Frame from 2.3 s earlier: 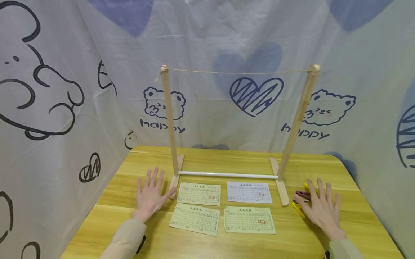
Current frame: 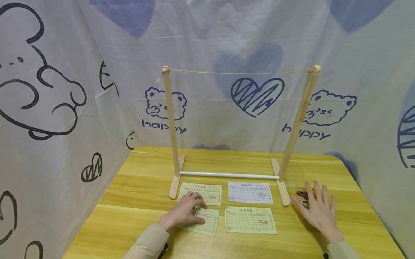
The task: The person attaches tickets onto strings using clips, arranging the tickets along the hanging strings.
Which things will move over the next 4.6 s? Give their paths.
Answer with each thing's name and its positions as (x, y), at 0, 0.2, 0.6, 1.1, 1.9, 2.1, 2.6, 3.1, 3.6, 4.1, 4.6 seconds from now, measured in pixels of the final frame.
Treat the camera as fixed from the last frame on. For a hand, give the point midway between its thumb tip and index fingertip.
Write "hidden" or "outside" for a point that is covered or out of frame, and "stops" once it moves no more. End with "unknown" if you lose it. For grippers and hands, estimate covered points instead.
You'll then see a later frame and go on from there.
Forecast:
yellow plastic clip: (298, 208) (298, 208) (298, 208) (298, 208) (299, 207) (298, 206) (299, 207) (300, 207) (300, 202) (299, 194) (298, 187)
right hand: (294, 186) (294, 187) (293, 189) (296, 193) (298, 208) (296, 207) (295, 205) (296, 205) (298, 202) (294, 193) (297, 183)

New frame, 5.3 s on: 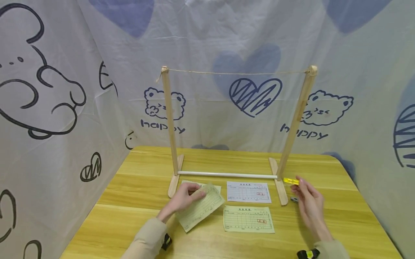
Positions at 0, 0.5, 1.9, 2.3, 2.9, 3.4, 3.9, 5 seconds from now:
pale green paper ticket: (199, 207) (203, 192) (198, 158) (194, 147) (192, 137) (190, 131) (189, 127) (189, 119)
yellow plastic clip: (291, 181) (286, 176) (271, 154) (267, 146) (264, 135) (260, 124) (252, 107) (236, 76)
left hand: (205, 191) (202, 177) (190, 145) (186, 137) (182, 127) (180, 120) (180, 114) (179, 105)
right hand: (292, 175) (287, 170) (274, 149) (270, 142) (267, 131) (262, 120) (255, 104) (237, 74)

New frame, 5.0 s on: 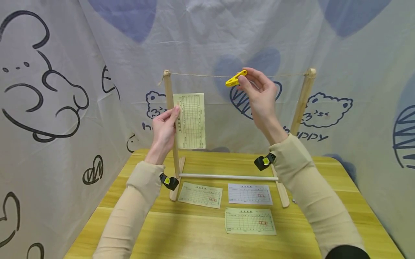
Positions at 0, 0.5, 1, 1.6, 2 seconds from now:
yellow plastic clip: (236, 78) (226, 73) (215, 68) (205, 66) (201, 65)
right hand: (237, 77) (227, 71) (215, 67) (205, 63) (200, 62)

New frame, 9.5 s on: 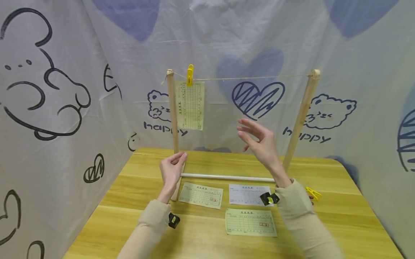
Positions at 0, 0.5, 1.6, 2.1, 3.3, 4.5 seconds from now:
pale green paper ticket with red stamp: (201, 195) (201, 195) (201, 197) (199, 201) (197, 206) (199, 206)
left hand: (186, 151) (189, 166) (207, 188) (206, 191) (206, 195) (208, 196)
right hand: (237, 127) (257, 160) (285, 189) (283, 190) stops

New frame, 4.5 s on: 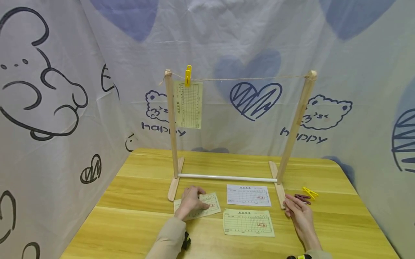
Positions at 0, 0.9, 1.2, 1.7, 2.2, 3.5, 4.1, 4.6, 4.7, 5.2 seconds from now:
pale green paper ticket with red stamp: (197, 206) (197, 209) (198, 209) (198, 209) (198, 209) (198, 208) (198, 206) (202, 195) (203, 192) (206, 184)
gray plastic clip: (299, 204) (299, 204) (299, 204) (297, 205) (297, 205) (299, 199) (294, 192) (290, 184) (289, 183) (286, 176)
left hand: (206, 196) (203, 195) (203, 194) (203, 194) (203, 194) (203, 193) (201, 187) (203, 177) (202, 176) (203, 166)
right hand: (280, 192) (287, 192) (298, 194) (295, 200) (293, 203) (297, 190) (294, 185) (292, 179) (291, 178) (287, 171)

